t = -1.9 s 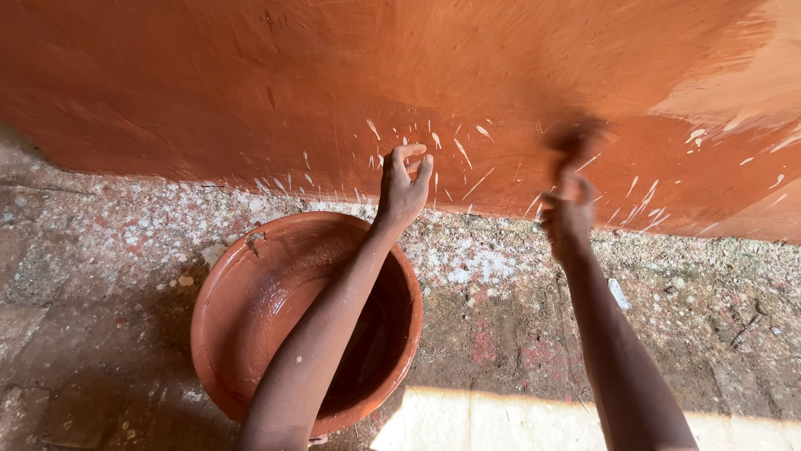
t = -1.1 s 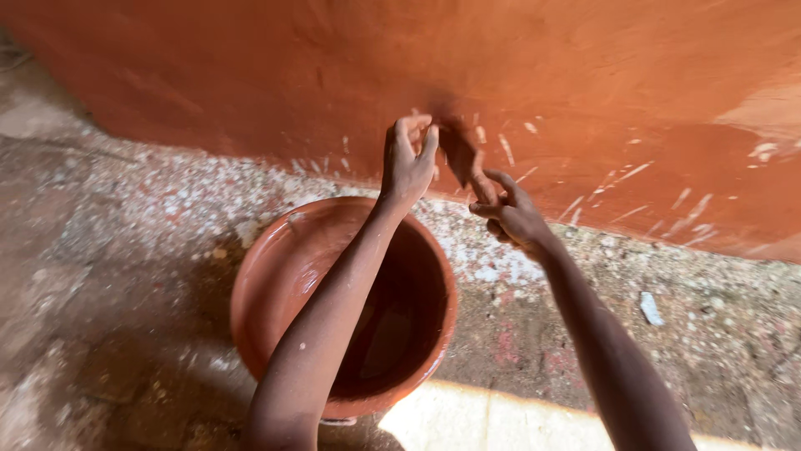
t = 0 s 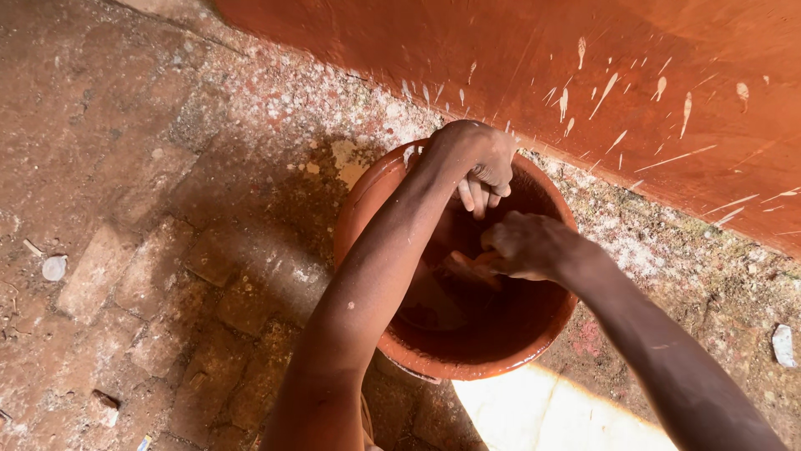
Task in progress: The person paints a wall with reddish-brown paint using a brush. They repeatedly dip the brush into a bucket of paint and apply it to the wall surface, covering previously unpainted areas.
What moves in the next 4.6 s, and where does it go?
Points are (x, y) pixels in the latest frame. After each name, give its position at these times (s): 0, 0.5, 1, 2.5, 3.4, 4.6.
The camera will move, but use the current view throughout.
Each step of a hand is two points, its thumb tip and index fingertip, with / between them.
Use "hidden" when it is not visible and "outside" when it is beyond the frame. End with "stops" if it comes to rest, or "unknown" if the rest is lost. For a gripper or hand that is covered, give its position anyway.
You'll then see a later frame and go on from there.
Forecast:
paint-covered wide brush: (476, 266) (494, 247) (594, 251) (681, 132) (739, 126) (648, 167)
left hand: (500, 197)/(490, 203) (579, 116)/(557, 142) (625, 112)/(608, 122) (606, 92)/(587, 70) (612, 89)/(596, 68) (452, 83)/(412, 90)
right hand: (473, 270)/(483, 246) (558, 225)/(547, 219) (699, 269)/(680, 250) (655, 164)/(644, 170) (715, 151)/(693, 159) (623, 191)/(615, 201)

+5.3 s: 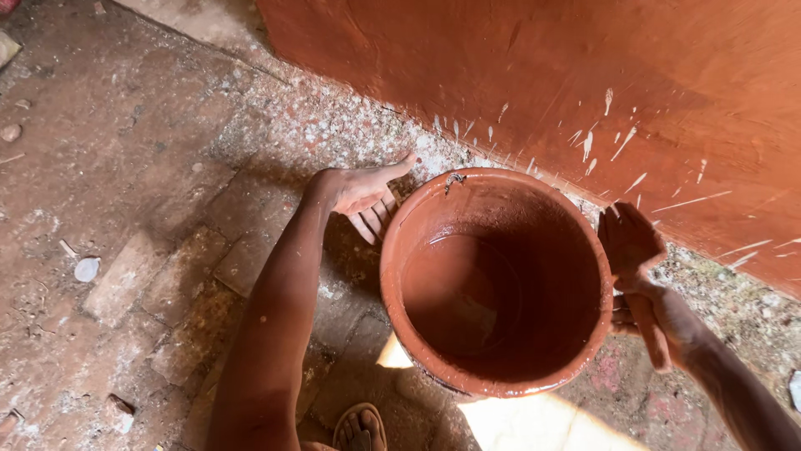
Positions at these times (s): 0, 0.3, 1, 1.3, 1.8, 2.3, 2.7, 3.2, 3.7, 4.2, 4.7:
paint-covered wide brush: (633, 261) (643, 229) (502, 191) (509, 188) (613, 184) (594, 151) (602, 144) (539, 97) (649, 135) (606, 114) (551, 85)
paint bucket with reddish-brown interior: (496, 283) (492, 276) (345, 231) (338, 230) stops
left hand: (411, 158)/(393, 185) (402, 149)/(393, 195) (262, 121)/(235, 158) (305, 107)/(276, 108) (609, 219)/(578, 235) (578, 180)/(571, 191) (606, 179)/(599, 183) (539, 139)/(540, 140) (613, 174)/(611, 170) (612, 157)/(606, 143) (551, 122)/(537, 112)
right hand: (626, 279)/(604, 287) (636, 251)/(613, 260) (491, 216)/(473, 218) (500, 206)/(485, 207) (584, 224)/(598, 219) (612, 240)/(611, 220) (682, 244)/(674, 242) (669, 222)/(659, 220) (653, 210)/(645, 205) (651, 206)/(642, 204) (663, 207)/(654, 196)

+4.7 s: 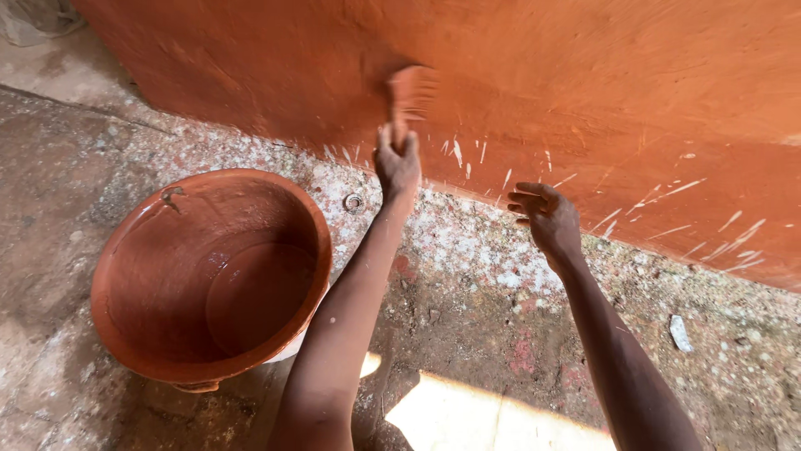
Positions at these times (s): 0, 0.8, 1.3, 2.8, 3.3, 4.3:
paint-covered wide brush: (404, 100) (523, 143) (698, 198) (754, 204) (563, 158) (598, 161)
left hand: (412, 134)/(400, 127) (505, 174)/(498, 161) (518, 170)/(508, 162) (520, 148)/(525, 164) (511, 158)/(514, 174) (498, 159)/(502, 171)
right hand: (524, 195)/(517, 187) (542, 198)/(549, 182) (671, 236)/(698, 238) (703, 238)/(741, 243) (588, 220)/(592, 197) (620, 223)/(630, 208)

